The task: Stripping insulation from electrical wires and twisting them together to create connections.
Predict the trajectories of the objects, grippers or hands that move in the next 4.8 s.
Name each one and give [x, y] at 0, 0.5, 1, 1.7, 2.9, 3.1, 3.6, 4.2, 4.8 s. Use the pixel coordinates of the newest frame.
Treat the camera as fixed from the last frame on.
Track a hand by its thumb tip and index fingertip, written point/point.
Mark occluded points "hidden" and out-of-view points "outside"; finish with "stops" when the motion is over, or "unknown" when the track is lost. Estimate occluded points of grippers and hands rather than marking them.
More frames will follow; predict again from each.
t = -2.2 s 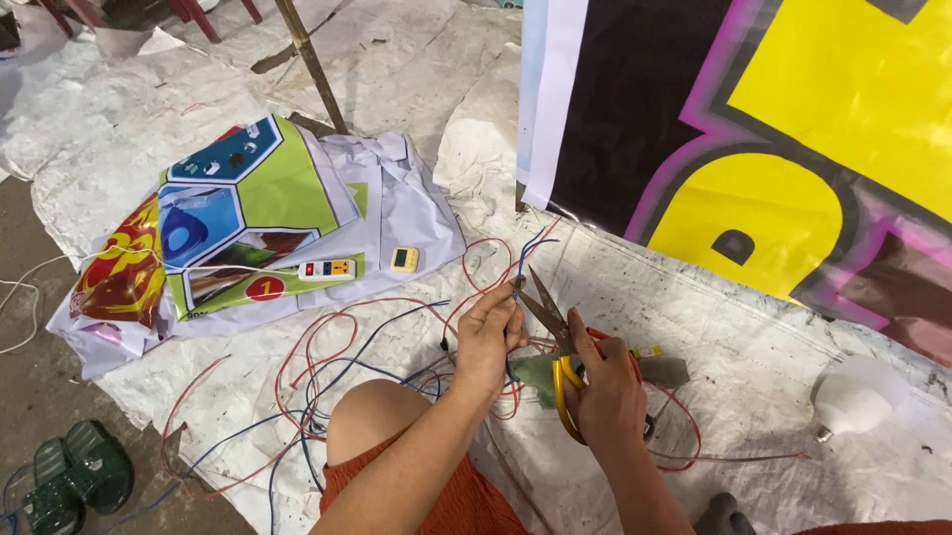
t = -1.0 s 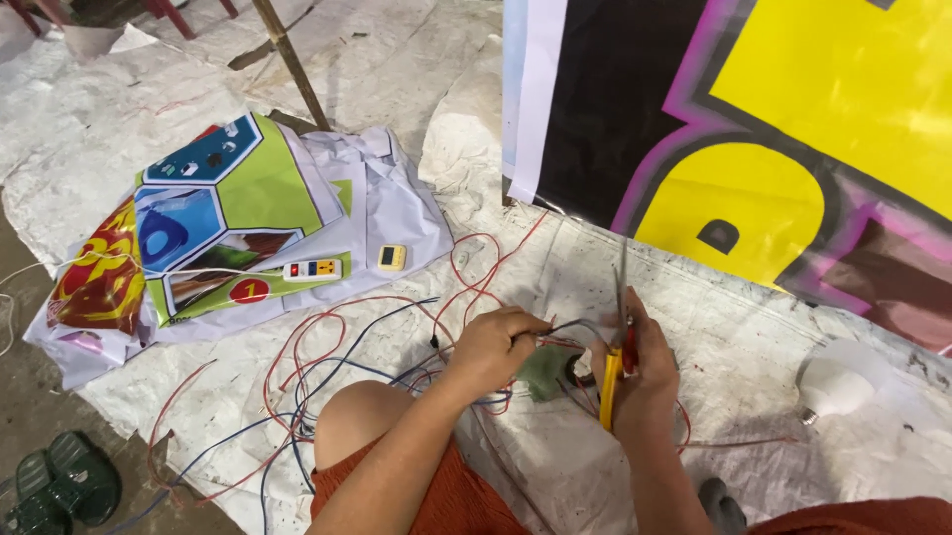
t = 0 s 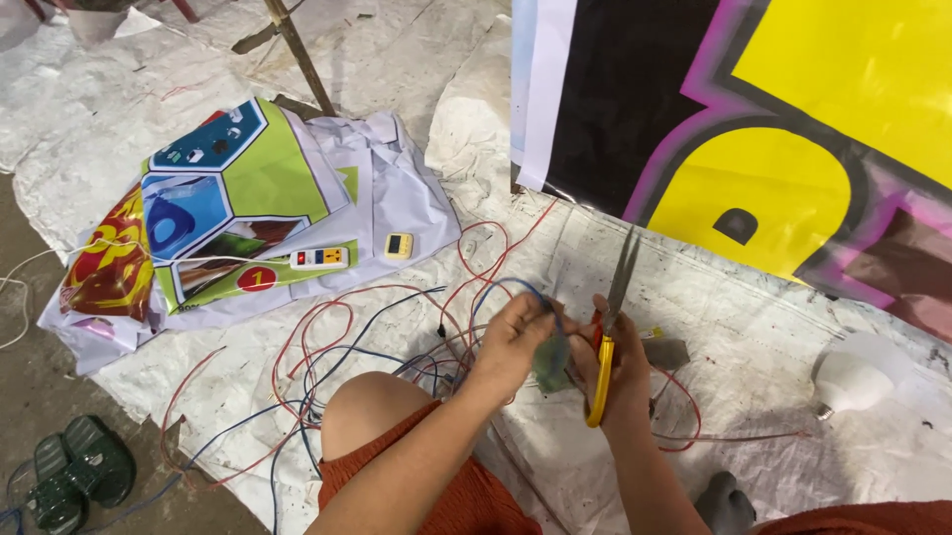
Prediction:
scissors with red and yellow handles: [608, 327] [571, 328] [574, 325] [594, 315] [572, 326] [571, 326] [580, 324] [572, 327] [571, 328]
short blue spliced wire: [533, 290] [508, 254] [513, 253] [528, 269] [502, 260] [502, 261] [524, 259] [514, 253] [513, 252]
left hand: [549, 320]/[556, 312] [511, 301]/[518, 294] [511, 300]/[515, 289] [522, 310]/[528, 289] [517, 311]/[523, 296] [524, 314]/[527, 302] [519, 310]/[527, 284] [514, 302]/[519, 285] [508, 300]/[516, 281]
right hand: [573, 341]/[597, 301] [587, 378]/[575, 300] [582, 368]/[571, 303] [597, 341]/[598, 282] [576, 366]/[571, 301] [575, 365]/[570, 302] [584, 358]/[584, 298] [579, 364]/[572, 302] [578, 364]/[572, 302]

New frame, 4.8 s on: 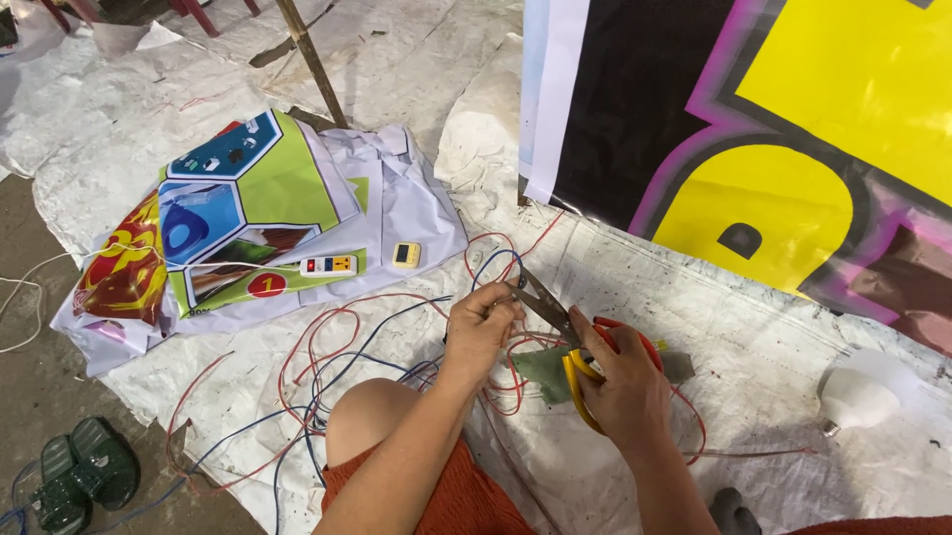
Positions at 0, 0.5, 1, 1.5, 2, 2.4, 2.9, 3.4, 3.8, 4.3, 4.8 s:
scissors with red and yellow handles: [574, 337] [574, 337] [585, 330] [573, 337] [590, 324] [577, 335] [579, 335] [605, 322] [628, 332] [628, 332] [642, 333]
short blue spliced wire: [518, 262] [521, 263] [528, 277] [516, 264] [558, 311] [523, 262] [523, 265] [584, 316] [577, 310] [584, 323] [600, 361]
left hand: [512, 308]/[520, 290] [514, 311]/[521, 302] [519, 320]/[528, 297] [511, 307]/[514, 291] [540, 338]/[547, 310] [518, 308]/[521, 284] [523, 316]/[526, 293] [574, 361]/[582, 340] [577, 356]/[579, 324] [566, 349]/[579, 327] [570, 346]/[581, 338]
right hand: [580, 373]/[575, 311] [580, 372]/[576, 312] [595, 367]/[590, 304] [581, 372]/[574, 311] [592, 364]/[594, 301] [586, 372]/[581, 310] [583, 373]/[581, 311] [603, 360]/[613, 296] [592, 354]/[614, 305] [592, 358]/[609, 311] [609, 357]/[612, 315]

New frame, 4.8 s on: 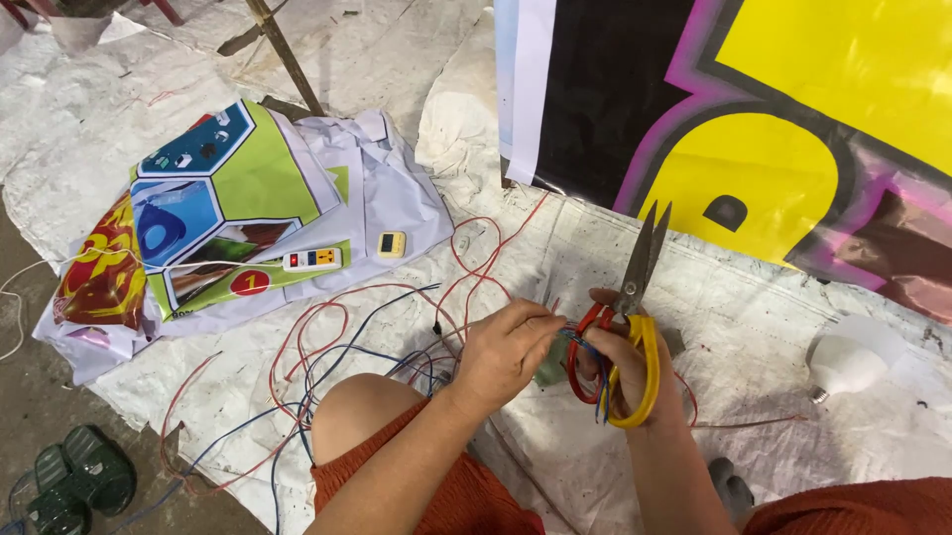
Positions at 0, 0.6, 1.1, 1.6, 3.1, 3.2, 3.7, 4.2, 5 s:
scissors with red and yellow handles: [625, 312] [584, 325] [561, 319] [561, 321] [552, 320] [553, 320] [555, 320] [556, 321] [586, 312]
short blue spliced wire: [585, 342] [510, 279] [502, 268] [516, 271] [498, 263] stops
left hand: [553, 328]/[564, 320] [507, 293]/[509, 284] [493, 284]/[496, 275] [505, 299]/[508, 288] [492, 290]/[495, 278] stops
right hand: [593, 337]/[595, 295] [574, 349]/[591, 280] [566, 351]/[564, 299] [565, 346]/[563, 292] [560, 345]/[552, 292] [561, 348]/[555, 292] [563, 347]/[557, 289] [564, 349]/[558, 294] [573, 320]/[581, 291]

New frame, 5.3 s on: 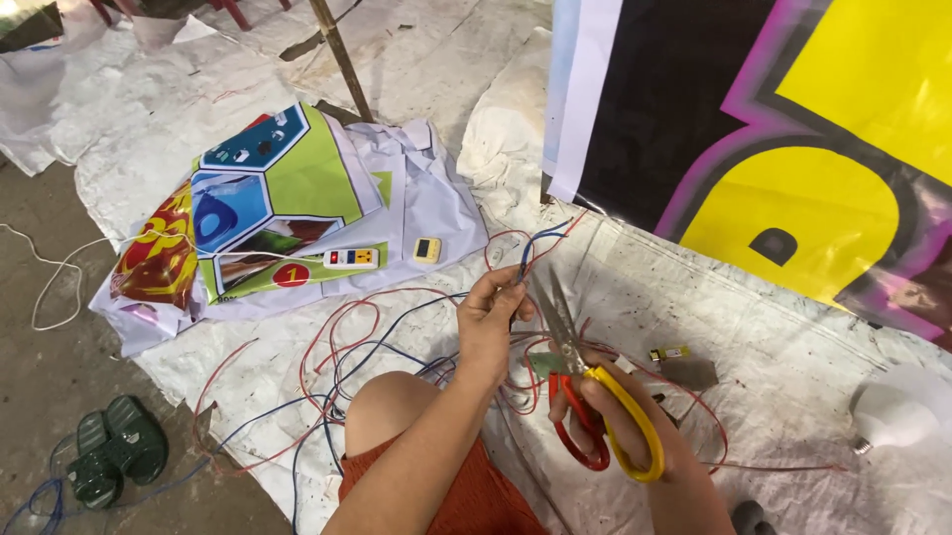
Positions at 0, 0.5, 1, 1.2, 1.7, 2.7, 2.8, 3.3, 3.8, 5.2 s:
scissors with red and yellow handles: [576, 372] [566, 372] [561, 375] [560, 374] [554, 373] [585, 373] [566, 376] [557, 372] [558, 374] [573, 377]
left hand: [517, 292]/[519, 274] [516, 288]/[522, 274] [513, 287]/[517, 274] [512, 288]/[515, 274] [521, 294]/[527, 284] [515, 285]/[516, 261] [514, 285]/[519, 260] [513, 286]/[523, 264] [520, 291]/[528, 269] [529, 302]/[539, 281]
right hand: [590, 383]/[563, 407] [577, 386]/[555, 379] [572, 385]/[544, 371] [571, 383]/[540, 364] [561, 385]/[539, 362] [611, 387]/[563, 431] [592, 388]/[551, 439] [589, 387]/[534, 426] [592, 386]/[534, 424] [597, 376]/[566, 432]

